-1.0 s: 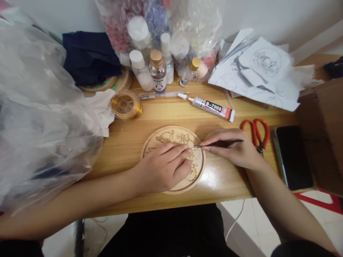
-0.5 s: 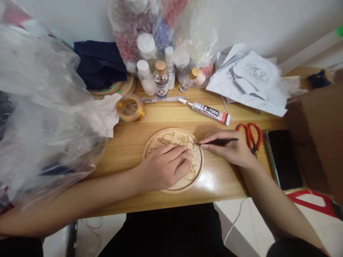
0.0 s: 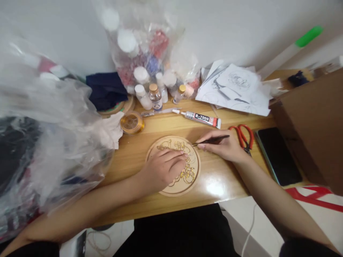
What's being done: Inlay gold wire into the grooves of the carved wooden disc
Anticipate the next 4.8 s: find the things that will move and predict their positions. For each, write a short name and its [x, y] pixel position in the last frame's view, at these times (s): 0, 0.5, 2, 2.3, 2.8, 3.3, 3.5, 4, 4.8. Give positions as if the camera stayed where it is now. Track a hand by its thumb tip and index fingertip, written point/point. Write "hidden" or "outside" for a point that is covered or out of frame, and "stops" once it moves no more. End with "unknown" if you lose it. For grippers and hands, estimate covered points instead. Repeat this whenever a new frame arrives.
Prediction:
black tweezers: [211, 141] [216, 144] [208, 141] [207, 141] [206, 140] [207, 140] [206, 140] stops
left hand: [181, 167]/[187, 163] [169, 128]/[170, 130] [182, 174]/[187, 157] stops
right hand: [199, 148]/[197, 144] [205, 155]/[199, 149] [197, 149]/[195, 147] [196, 149]/[194, 146] [195, 149]/[194, 147] [196, 150]/[194, 146] [195, 149]/[193, 146] [194, 148]/[193, 146] [192, 148]/[192, 145]

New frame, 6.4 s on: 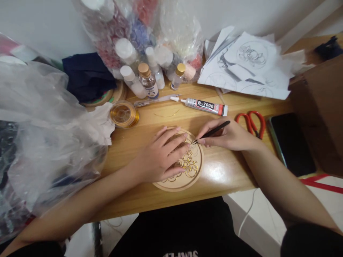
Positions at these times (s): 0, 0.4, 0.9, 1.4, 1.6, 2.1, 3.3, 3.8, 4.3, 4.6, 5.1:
black tweezers: [212, 132] [211, 133] [210, 134] [210, 134] [210, 134] [210, 134] [213, 133] [212, 133] [224, 124] [229, 129] [230, 132]
left hand: [185, 170]/[189, 147] [182, 171]/[187, 151] [185, 171]/[188, 149] [184, 171]/[187, 149] [184, 171]/[186, 149] [184, 170]/[188, 148] [184, 171]/[189, 150] [184, 170]/[189, 150] [178, 151]/[185, 138] [160, 138]/[171, 130] [157, 143]/[161, 140]
right hand: [198, 145]/[198, 142] [199, 146]/[197, 143] [199, 147]/[196, 143] [198, 147]/[196, 144] [198, 147]/[196, 144] [199, 147]/[196, 144] [200, 147]/[199, 143] [199, 146]/[199, 143] [212, 137]/[208, 132] [214, 142]/[210, 135] [216, 145]/[212, 138]

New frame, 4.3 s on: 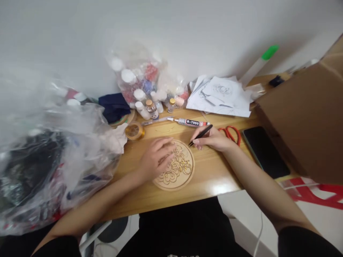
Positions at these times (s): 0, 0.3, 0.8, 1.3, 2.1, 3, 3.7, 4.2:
black tweezers: [201, 134] [204, 137] [204, 138] [203, 139] [203, 138] [214, 181] [218, 192] hidden
left hand: [171, 154]/[177, 145] [159, 145]/[167, 140] [157, 150]/[160, 148] [154, 148]/[154, 149] [153, 147]/[153, 147] [187, 198]/[193, 209] [197, 218]/[193, 224] [185, 235]/[185, 233]
right hand: [193, 143]/[192, 140] [194, 146]/[193, 142] [195, 147]/[194, 144] [195, 147]/[194, 144] [195, 146]/[193, 144] [200, 200]/[196, 192] [201, 214]/[196, 205] [227, 253]/outside

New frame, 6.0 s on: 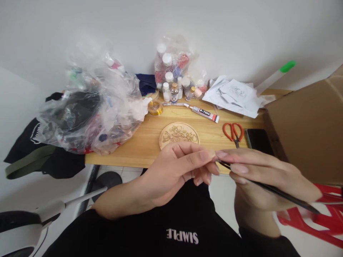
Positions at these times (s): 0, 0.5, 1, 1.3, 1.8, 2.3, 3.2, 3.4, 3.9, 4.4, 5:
black tweezers: [268, 187] [270, 188] [271, 188] [270, 189] [269, 189] [271, 191] [277, 193] [277, 192] [272, 193] [275, 196] [278, 200]
left hand: [217, 149]/[215, 165] [217, 151]/[215, 167] [216, 149]/[214, 164] [216, 149]/[212, 163] [217, 148]/[220, 161] [215, 149]/[217, 160] [215, 149]/[217, 162] [216, 149]/[219, 160] [216, 150]/[221, 160] [217, 149]/[221, 161] [219, 151]/[221, 163]
right hand: [230, 175]/[232, 168] [227, 176]/[228, 172] [229, 178]/[233, 175] [229, 181]/[234, 174] [224, 176]/[231, 171] [228, 173]/[232, 172] [235, 183]/[233, 177] [229, 174]/[232, 170] [234, 178]/[229, 170] unknown

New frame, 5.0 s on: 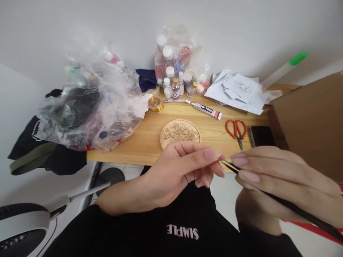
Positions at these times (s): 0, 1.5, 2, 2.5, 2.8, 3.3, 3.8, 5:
black tweezers: [287, 203] [295, 204] [306, 213] [311, 221] [310, 226] [309, 219] [306, 217] [274, 158]
left hand: [223, 150]/[224, 162] [223, 152]/[226, 165] [226, 157]/[229, 172] [224, 157]/[227, 173] [223, 158]/[225, 171] [227, 162]/[231, 174] [226, 159]/[228, 173] [137, 156]/[129, 161]
right hand: [243, 194]/[231, 181] [246, 187]/[240, 180] [245, 181]/[247, 181] [255, 196]/[248, 191] [263, 200]/[253, 195] [249, 198]/[239, 192] [251, 192]/[245, 192] [240, 149]/[249, 145]

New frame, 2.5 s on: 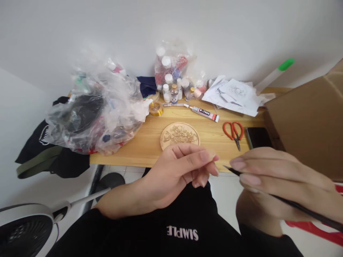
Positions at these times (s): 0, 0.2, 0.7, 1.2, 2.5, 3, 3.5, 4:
black tweezers: [287, 201] [287, 205] [287, 201] [284, 198] [264, 154] [219, 135] [215, 129] [211, 121]
left hand: [216, 152]/[218, 165] [215, 152]/[217, 164] [218, 156]/[222, 166] [218, 153]/[220, 165] [139, 157]/[131, 163] [129, 175]/[129, 174] unknown
right hand: [244, 185]/[237, 181] [251, 188]/[241, 183] [241, 189]/[230, 182] [241, 183]/[235, 181] [235, 148]/[242, 143] [205, 134]/[205, 129] [203, 126]/[206, 125] [198, 119]/[200, 120]

